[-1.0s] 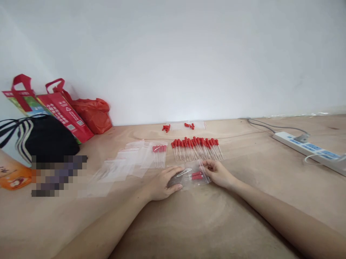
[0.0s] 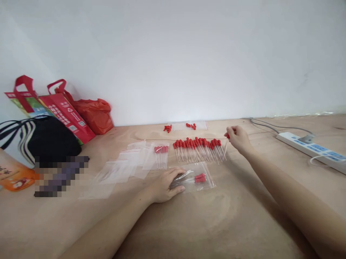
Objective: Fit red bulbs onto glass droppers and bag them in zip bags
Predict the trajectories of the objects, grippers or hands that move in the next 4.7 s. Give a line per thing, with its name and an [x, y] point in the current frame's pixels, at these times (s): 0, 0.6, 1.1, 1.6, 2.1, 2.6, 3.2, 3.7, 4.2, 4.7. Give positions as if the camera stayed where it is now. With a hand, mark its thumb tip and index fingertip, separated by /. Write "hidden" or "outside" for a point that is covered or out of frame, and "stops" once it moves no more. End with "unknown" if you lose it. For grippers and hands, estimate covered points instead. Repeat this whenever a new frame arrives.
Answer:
glass dropper with red bulb: [227, 143] [215, 162] [221, 160] [196, 172] [192, 173] hidden hidden hidden hidden hidden
glass dropper with red bulb: hidden hidden hidden hidden hidden [221, 149] [220, 147] [214, 159] [195, 171] hidden
left hand: [183, 189]/[187, 174] [182, 188]/[185, 167] [182, 188]/[185, 167] [183, 188]/[185, 166] [183, 188]/[186, 168] [184, 189]/[188, 176] [183, 189]/[187, 176] [183, 188]/[186, 178] [183, 188]/[187, 171] [184, 188]/[187, 173]
right hand: [226, 129]/[224, 134] [223, 150]/[223, 156] [232, 148]/[233, 154] [205, 169]/[204, 165] [202, 172]/[199, 173] [214, 139]/[216, 139] [214, 139]/[215, 139] [222, 150]/[225, 152] [201, 165]/[203, 164] [211, 154]/[210, 156]

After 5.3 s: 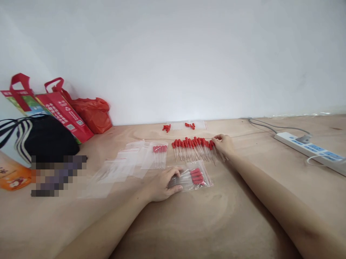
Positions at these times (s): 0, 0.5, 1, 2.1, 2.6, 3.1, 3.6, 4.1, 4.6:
clear zip bag: [190, 177] [190, 177] [190, 176] [179, 188] [150, 154] stops
clear zip bag: [95, 186] [95, 186] [95, 186] [95, 186] [95, 186] [126, 183] [159, 181] [194, 179] [194, 179]
glass dropper with red bulb: [218, 147] [214, 156] [196, 166] hidden hidden hidden hidden hidden hidden
left hand: [181, 188]/[181, 180] [182, 188]/[184, 174] [182, 187]/[185, 171] [180, 188]/[177, 178] [152, 150]/[142, 148] unknown
right hand: [214, 138]/[214, 139] [223, 146]/[225, 147] [205, 160]/[209, 160] [190, 172]/[188, 171] [193, 171]/[193, 169] [197, 171]/[196, 170] [209, 159]/[207, 159] [209, 170]/[208, 173] [214, 188]/[205, 188]

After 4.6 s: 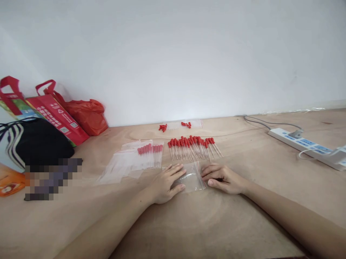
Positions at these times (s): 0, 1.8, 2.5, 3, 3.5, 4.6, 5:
glass dropper with red bulb: [217, 147] [217, 146] [214, 159] [198, 171] [191, 177] stops
glass dropper with red bulb: hidden hidden hidden hidden hidden [214, 158] [200, 168]
left hand: [184, 187]/[187, 172] [181, 185]/[185, 172] [181, 185]/[183, 176] [178, 190]/[182, 172] stops
right hand: [208, 185]/[200, 186] [211, 143]/[214, 142] [212, 156]/[214, 151] [202, 172]/[206, 169] [212, 150]/[212, 151] [213, 155]/[216, 151] [202, 166]/[205, 164]

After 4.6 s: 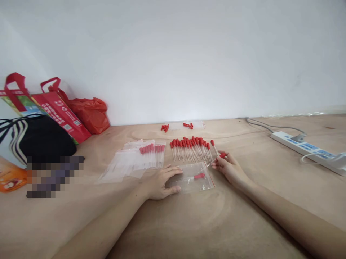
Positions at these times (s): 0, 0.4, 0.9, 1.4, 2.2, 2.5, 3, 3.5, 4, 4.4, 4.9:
glass dropper with red bulb: [216, 160] [202, 169] [192, 175] hidden hidden hidden hidden hidden hidden hidden hidden
glass dropper with red bulb: [215, 149] [215, 149] [215, 149] [212, 156] [206, 170] [195, 176] hidden hidden hidden hidden hidden
glass dropper with red bulb: hidden hidden hidden [210, 152] [210, 152] [210, 152] [210, 152] [210, 152] [216, 159] [211, 161] [201, 168]
left hand: [179, 190]/[184, 173] [180, 192]/[185, 173] [180, 191]/[178, 182] [180, 193]/[172, 186] [179, 192]/[183, 172] [180, 191]/[183, 172] [179, 192]/[183, 172] [180, 193]/[185, 173] [180, 191]/[187, 175] [180, 191]/[187, 176] [180, 191]/[186, 172]
right hand: [216, 156]/[219, 153] [205, 167]/[207, 165] [213, 149]/[214, 152] unknown

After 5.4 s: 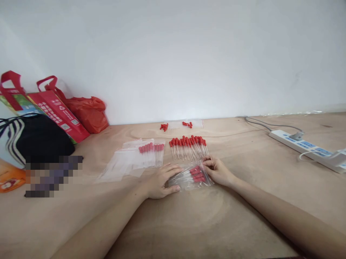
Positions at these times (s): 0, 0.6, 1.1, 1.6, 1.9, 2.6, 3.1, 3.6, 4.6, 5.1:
clear zip bag: [192, 176] [192, 176] [192, 176] [192, 175] [192, 176] [192, 178] [192, 177] [189, 183] [152, 149] [152, 152]
glass dropper with red bulb: hidden [207, 148] [216, 150] [219, 156] [215, 157] [195, 170] [189, 171] hidden hidden hidden
left hand: [179, 189]/[185, 172] [179, 190]/[186, 175] [179, 190]/[186, 175] [179, 189]/[185, 174] [180, 189]/[186, 175] [180, 190]/[186, 171] [180, 190]/[185, 170] [182, 182]/[184, 166] [156, 144]/[147, 138] [125, 156]/[111, 158]
right hand: [201, 166]/[202, 172] [203, 142]/[203, 142] [215, 140]/[216, 141] [223, 145]/[225, 147] [222, 149]/[224, 150] [202, 166]/[203, 166] [201, 166]/[200, 168] [202, 170]/[196, 173] [205, 166]/[204, 163] [210, 157]/[209, 157]

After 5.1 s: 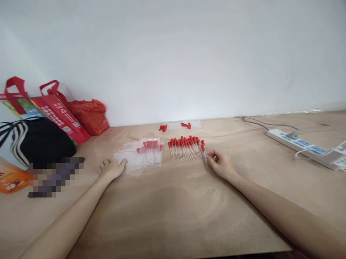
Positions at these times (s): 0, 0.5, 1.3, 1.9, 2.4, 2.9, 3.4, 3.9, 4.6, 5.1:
clear zip bag: [115, 166] [138, 170] [187, 177] [186, 177] [187, 177] [187, 176] [187, 176] [185, 178] [190, 177] [194, 174]
glass dropper with red bulb: [205, 153] [205, 153] [205, 151] [209, 152] [213, 160] [205, 165] [190, 176] [187, 179] [192, 177] [195, 176]
right hand: [208, 157]/[207, 157] [209, 145]/[210, 144] [199, 147]/[202, 147] [207, 140]/[209, 144] [223, 149]/[222, 150] [212, 155]/[212, 156] [197, 172]/[197, 173] [195, 180]/[193, 180] [201, 173]/[202, 179] [203, 169]/[211, 174]

